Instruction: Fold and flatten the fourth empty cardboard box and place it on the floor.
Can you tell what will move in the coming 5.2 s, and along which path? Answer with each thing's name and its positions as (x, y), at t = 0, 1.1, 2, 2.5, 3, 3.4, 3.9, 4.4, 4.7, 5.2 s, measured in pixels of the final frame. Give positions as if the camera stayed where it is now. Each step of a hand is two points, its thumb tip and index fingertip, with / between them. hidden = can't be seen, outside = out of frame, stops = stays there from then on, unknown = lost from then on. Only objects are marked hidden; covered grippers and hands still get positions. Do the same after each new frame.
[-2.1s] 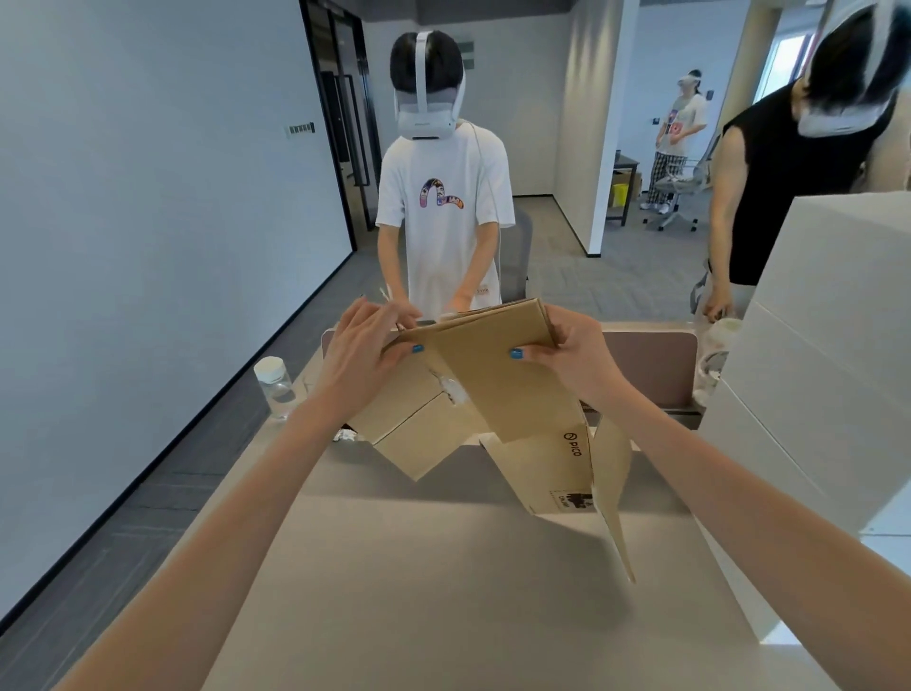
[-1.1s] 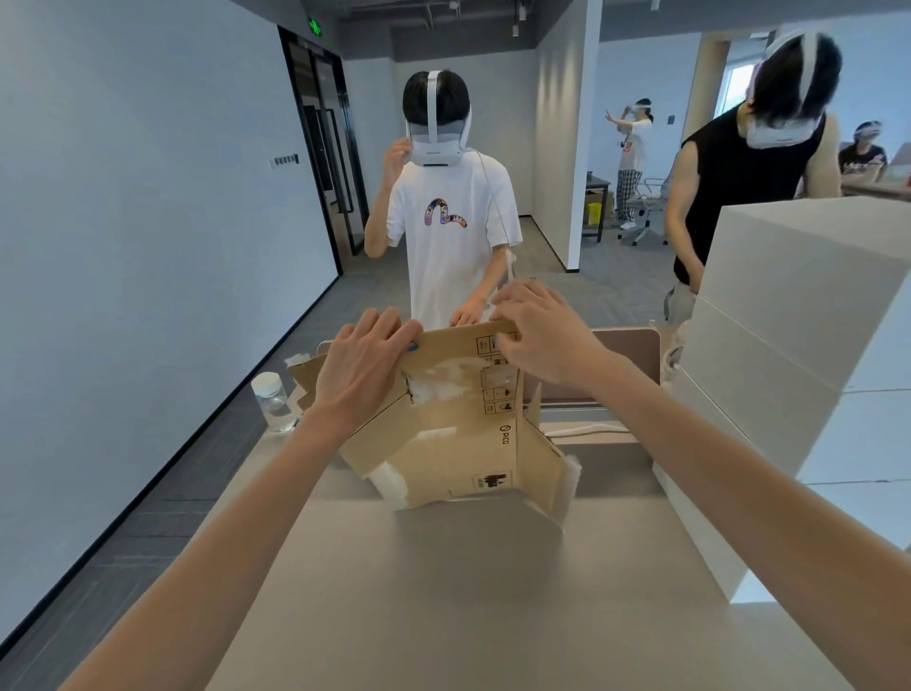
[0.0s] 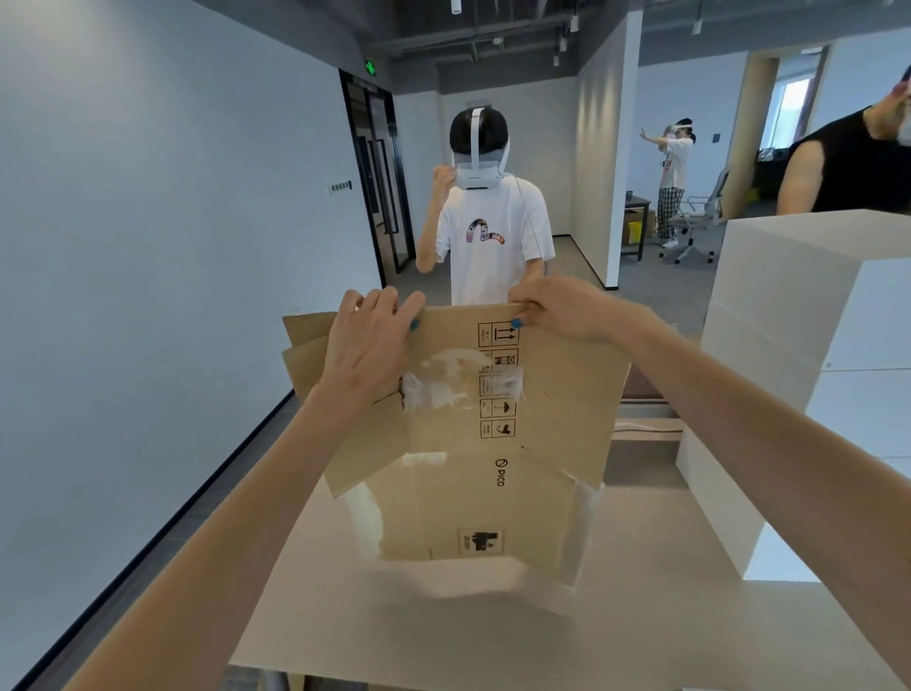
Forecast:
brown PICO cardboard box: (458, 435) (456, 548) (468, 549) (473, 542) stops
left hand: (382, 328)/(407, 311) (425, 432)/(431, 427) (444, 474)/(449, 466) (455, 476)/(458, 462) (457, 474)/(461, 460) (445, 496)/(453, 482) (441, 532)/(445, 511) (441, 531)/(444, 510) (435, 573)/(435, 545) (436, 599)/(435, 564)
right hand: (524, 312)/(535, 325) (494, 433)/(494, 434) (495, 475)/(498, 456) (490, 481)/(500, 466) (492, 479)/(502, 465) (497, 493)/(503, 480) (508, 540)/(517, 517) (509, 538)/(517, 515) (510, 570)/(516, 543) (502, 599)/(512, 566)

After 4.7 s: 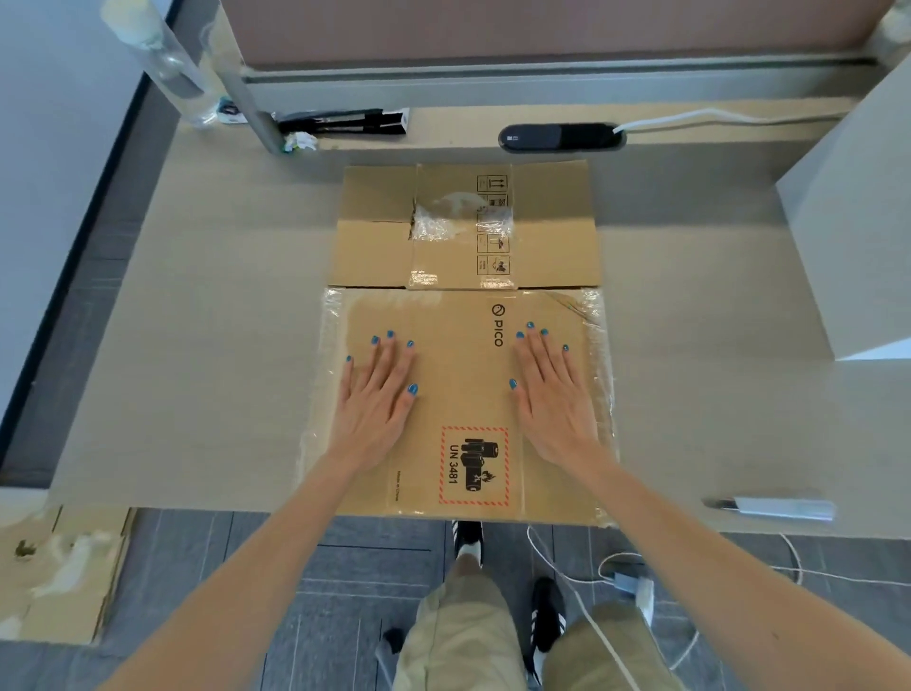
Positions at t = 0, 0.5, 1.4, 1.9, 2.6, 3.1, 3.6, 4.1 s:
brown PICO cardboard box: (464, 331) (461, 333) (460, 338) (458, 350) (193, 422) outside outside outside
left hand: (409, 387)/(404, 344) (414, 415)/(407, 369) (369, 373)/(310, 359) (335, 374)/(319, 347) (32, 493)/outside outside outside outside
right hand: (521, 378)/(529, 335) (509, 411)/(521, 366) (547, 395)/(606, 370) (586, 372)/(604, 355) (358, 404)/(362, 377) outside outside outside

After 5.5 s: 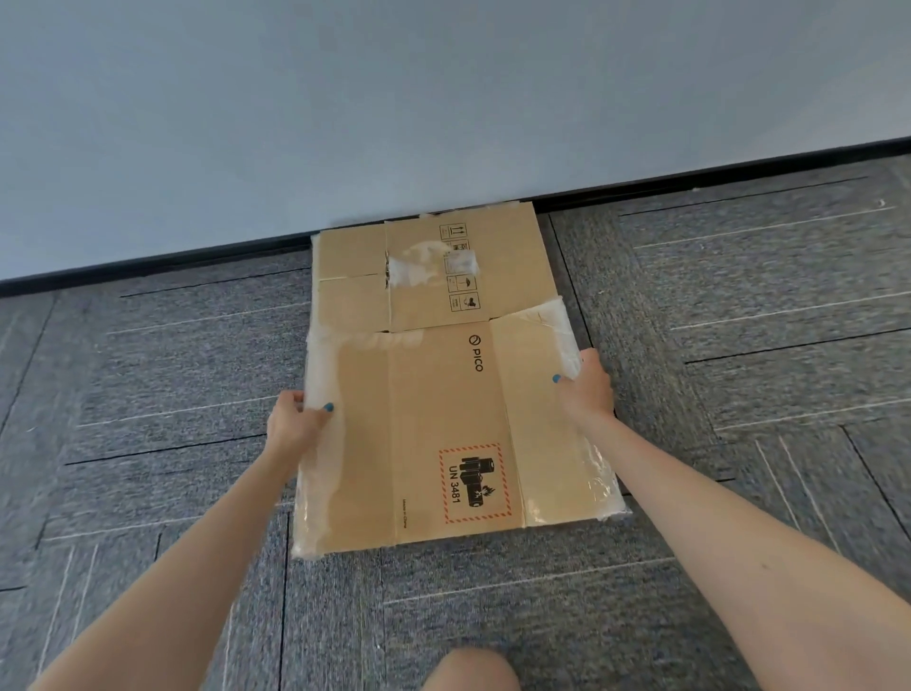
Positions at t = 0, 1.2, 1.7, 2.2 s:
left hand: (329, 404)/(308, 402) (327, 404)/(299, 397) (358, 446)/(338, 408) (399, 546)/(391, 460)
right hand: (564, 378)/(576, 369) (543, 388)/(564, 355) (487, 462)/(498, 404) (497, 523)/(478, 442)

